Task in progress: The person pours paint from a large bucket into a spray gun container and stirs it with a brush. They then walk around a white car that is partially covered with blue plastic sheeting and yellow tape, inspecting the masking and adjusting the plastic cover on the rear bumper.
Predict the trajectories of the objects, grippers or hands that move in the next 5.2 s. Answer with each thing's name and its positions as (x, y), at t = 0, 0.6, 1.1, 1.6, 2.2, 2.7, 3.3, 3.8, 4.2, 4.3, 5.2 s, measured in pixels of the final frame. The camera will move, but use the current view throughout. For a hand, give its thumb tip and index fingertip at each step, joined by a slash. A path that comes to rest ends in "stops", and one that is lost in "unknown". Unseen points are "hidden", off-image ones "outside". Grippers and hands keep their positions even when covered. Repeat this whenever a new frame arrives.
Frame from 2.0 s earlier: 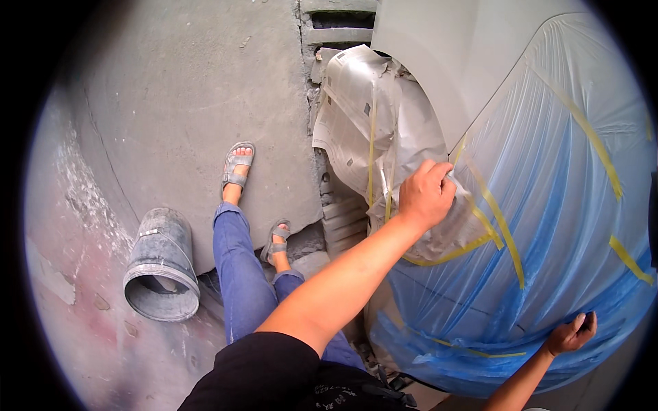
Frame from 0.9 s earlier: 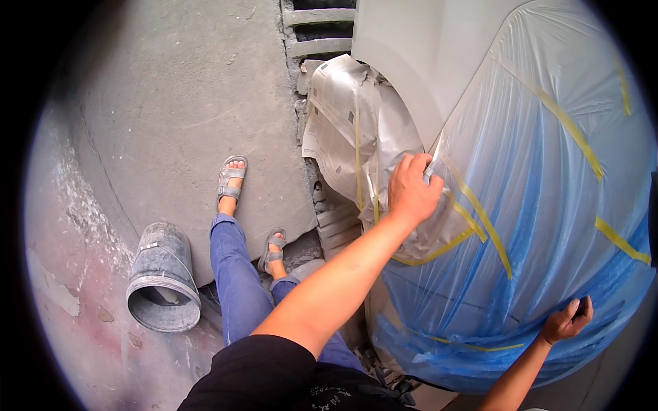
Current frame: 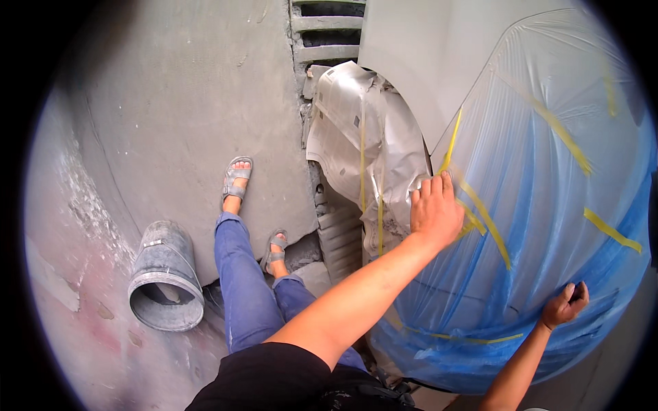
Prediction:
strip of yellow masking tape: (452, 143) (448, 142) (450, 143) (450, 143) (450, 143) (450, 143) (450, 143) (453, 134) (454, 132) (454, 133) (472, 121)
left hand: (452, 202)/(443, 174) (413, 238)/(409, 198) (134, 225)/(133, 217) (81, 213)/(81, 206) (85, 212)/(85, 201) (144, 114)/(147, 110) (240, 75)/(247, 72) (251, 75)/(258, 72) (251, 71)/(258, 68) stops
right hand: (573, 286)/(582, 283) (571, 279)/(581, 274) (397, 348)/(409, 334) (185, 376)/(192, 363) (192, 363)/(198, 349) (270, 239)/(273, 231) (428, 159)/(434, 164) (444, 150)/(446, 150) (448, 148)/(447, 148) (449, 150)/(447, 151) (460, 166)/(462, 166)

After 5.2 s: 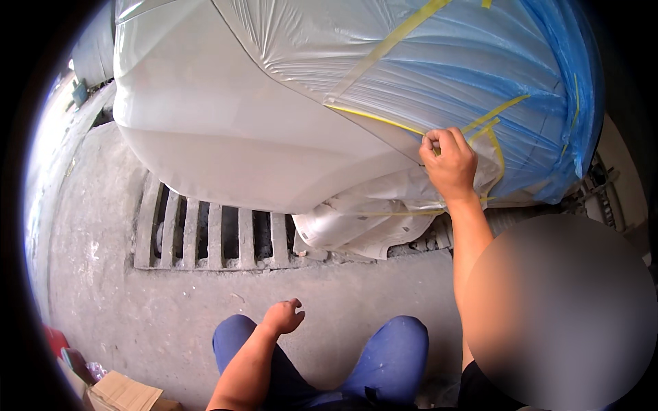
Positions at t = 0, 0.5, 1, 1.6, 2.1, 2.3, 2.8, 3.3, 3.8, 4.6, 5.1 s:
strip of yellow masking tape: (378, 119) (377, 121) (381, 137) (389, 140) stops
left hand: (302, 314)/(296, 306) (301, 319)/(295, 311) (308, 391)/(303, 385) outside outside outside outside outside outside outside outside
right hand: (431, 141)/(433, 141) (427, 140)/(440, 142) (441, 168)/(453, 170) outside outside outside outside outside outside outside outside

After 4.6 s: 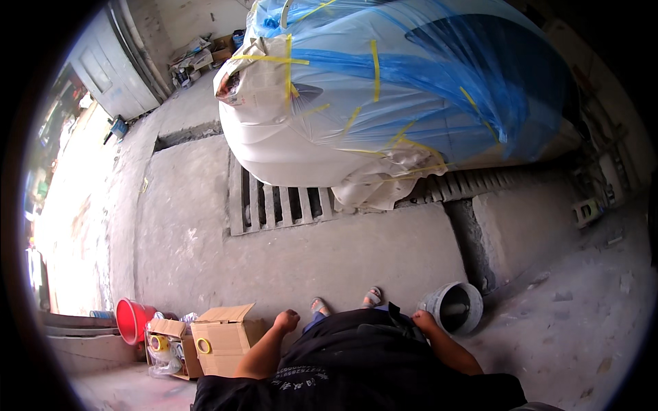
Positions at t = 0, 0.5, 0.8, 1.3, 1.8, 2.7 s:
left hand: (297, 320)/(297, 317) (299, 322)/(298, 320) (300, 320)/(299, 319) (298, 319)/(297, 318) (288, 318)/(289, 316) (303, 299)/(303, 301)

